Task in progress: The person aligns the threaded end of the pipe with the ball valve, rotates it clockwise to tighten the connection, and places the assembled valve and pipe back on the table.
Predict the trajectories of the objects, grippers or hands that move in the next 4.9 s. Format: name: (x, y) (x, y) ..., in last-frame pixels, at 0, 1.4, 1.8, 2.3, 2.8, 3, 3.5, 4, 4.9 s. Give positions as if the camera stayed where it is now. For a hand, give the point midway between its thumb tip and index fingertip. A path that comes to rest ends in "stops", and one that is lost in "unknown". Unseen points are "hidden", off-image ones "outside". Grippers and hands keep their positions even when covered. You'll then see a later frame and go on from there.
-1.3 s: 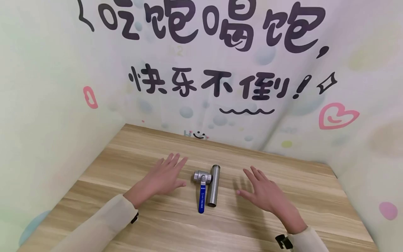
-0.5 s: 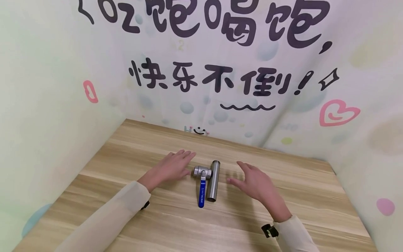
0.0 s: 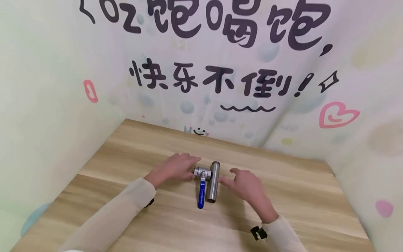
ball valve with blue handle: (202, 176) (203, 178) (203, 179) (203, 179) (202, 175) (202, 173) (201, 165) (196, 156) (195, 157)
threaded steel pipe: (213, 182) (214, 183) (214, 184) (215, 183) (220, 175) (224, 170) (228, 165) (230, 162) (230, 159)
left hand: (197, 168) (200, 177) (200, 177) (199, 178) (201, 173) (201, 170) (197, 161) (192, 152) (192, 151)
right hand: (224, 176) (212, 195) (211, 196) (215, 197) (224, 188) (228, 178) (240, 162) (243, 162) (245, 159)

